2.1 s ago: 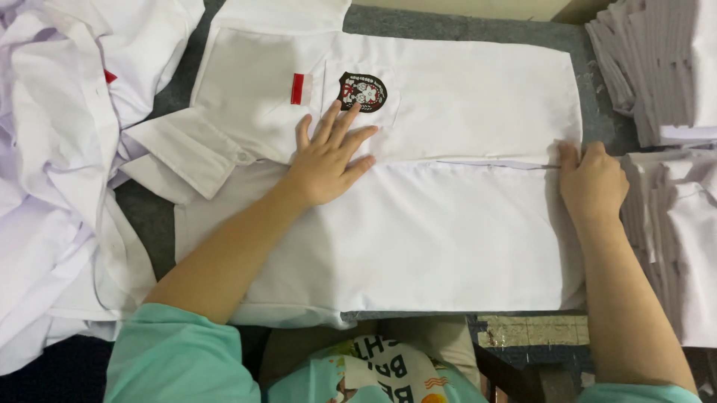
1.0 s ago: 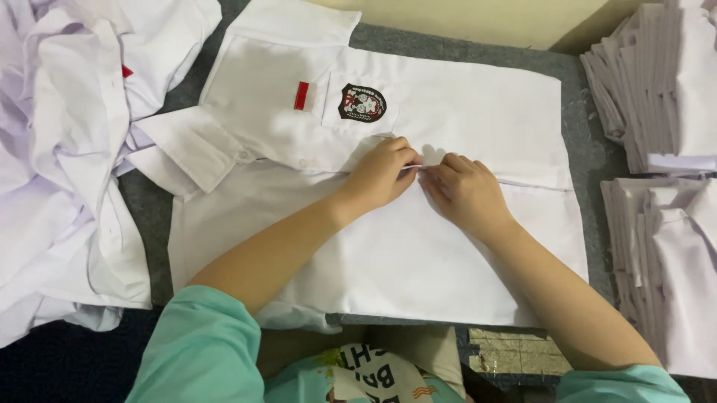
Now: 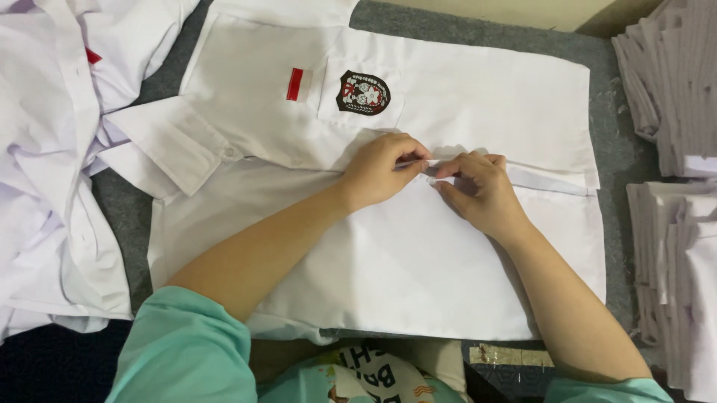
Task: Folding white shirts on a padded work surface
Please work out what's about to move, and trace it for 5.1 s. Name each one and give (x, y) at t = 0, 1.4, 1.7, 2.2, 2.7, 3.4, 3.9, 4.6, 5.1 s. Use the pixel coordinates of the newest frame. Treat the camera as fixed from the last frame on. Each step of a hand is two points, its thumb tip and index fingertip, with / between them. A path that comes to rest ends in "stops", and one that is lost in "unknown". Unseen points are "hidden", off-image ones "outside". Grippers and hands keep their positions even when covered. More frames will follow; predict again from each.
left hand: (424, 167)/(426, 162) (427, 163)/(433, 158) (429, 173)/(433, 167) (424, 176)/(423, 170) (420, 175)/(422, 174) (425, 171)/(430, 154) (423, 174)/(433, 137) stops
right hand: (437, 189)/(437, 180) (431, 172)/(440, 173) (430, 170)/(439, 167) (434, 170)/(444, 176) (440, 169)/(443, 174) (563, 140)/(570, 143) (585, 141)/(600, 165) (584, 199)/(588, 198) (582, 189)/(584, 178)

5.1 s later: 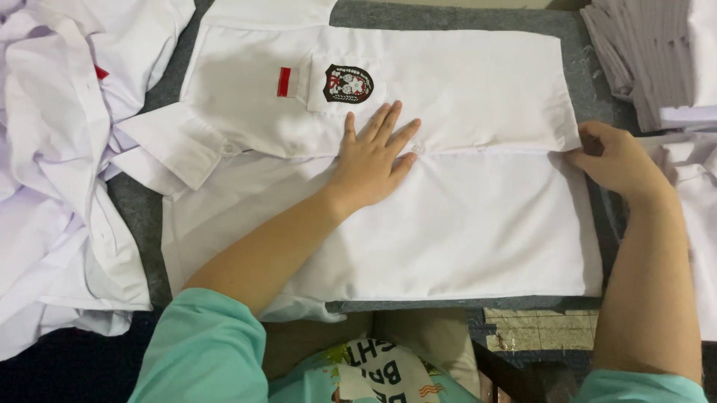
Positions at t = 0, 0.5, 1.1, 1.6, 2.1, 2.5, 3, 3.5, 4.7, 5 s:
left hand: (412, 157)/(417, 120) (456, 165)/(467, 150) (478, 146)/(477, 147) (471, 138)/(470, 137) (471, 140)/(471, 139) (473, 140)/(472, 139) (473, 141)/(477, 130) (475, 156)/(474, 147) (477, 140)/(481, 136) (475, 141)/(479, 136)
right hand: (563, 154)/(564, 144) (565, 130)/(572, 144) (561, 126)/(572, 130) (484, 164)/(483, 148) (479, 164)/(477, 150) (478, 167)/(481, 154) (481, 161)/(485, 144) (481, 160)/(487, 142) (485, 153)/(485, 146) (483, 151)/(484, 144)

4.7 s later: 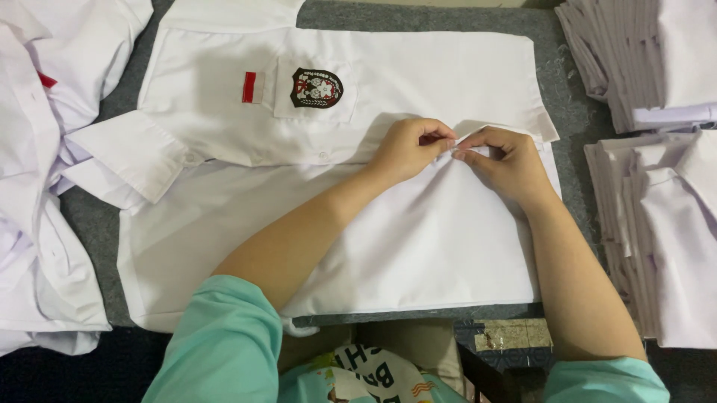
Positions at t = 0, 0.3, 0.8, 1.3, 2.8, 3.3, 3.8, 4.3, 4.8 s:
left hand: (451, 144)/(456, 140) (450, 145)/(454, 140) (454, 153)/(456, 146) (448, 151)/(445, 143) (459, 173)/(479, 149) (470, 189)/(480, 162) (406, 221)/(419, 181) (195, 289)/(150, 242) (145, 282)/(134, 278)
right hand: (459, 158)/(459, 151) (458, 155)/(458, 148) (456, 151)/(469, 135) (461, 149)/(466, 152) (556, 154)/(559, 149) (550, 132)/(551, 133) (550, 160)/(563, 145) (562, 276)/(578, 244) (563, 279)/(573, 288)

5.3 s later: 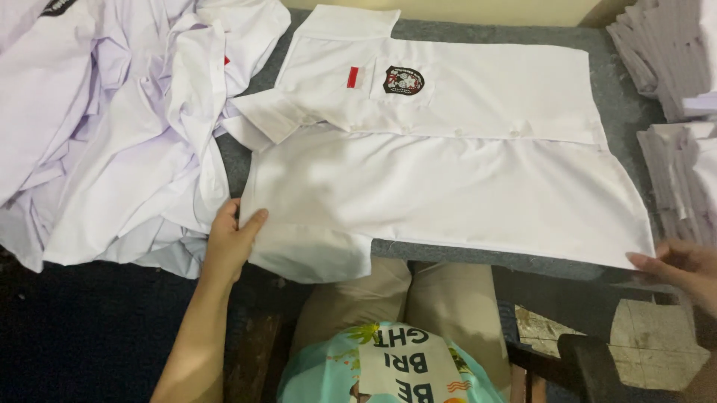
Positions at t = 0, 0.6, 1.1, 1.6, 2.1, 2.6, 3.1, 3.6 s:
white short-sleeved shirt with crest pocket: (412, 137) (409, 148) stops
left hand: (264, 212)/(257, 204) (270, 237)/(271, 239) (259, 247)/(246, 252) (349, 183)/(330, 158) (290, 173)/(274, 171) (381, 103)/(350, 82) (335, 97)/(306, 80) (361, 81)/(334, 63)
right hand: (629, 259)/(644, 271) (624, 237)/(640, 225) (639, 232)/(661, 218) (518, 194)/(528, 165) (600, 178)/(632, 172) (503, 107)/(521, 94) (565, 94)/(597, 87) (521, 77)/(541, 67)

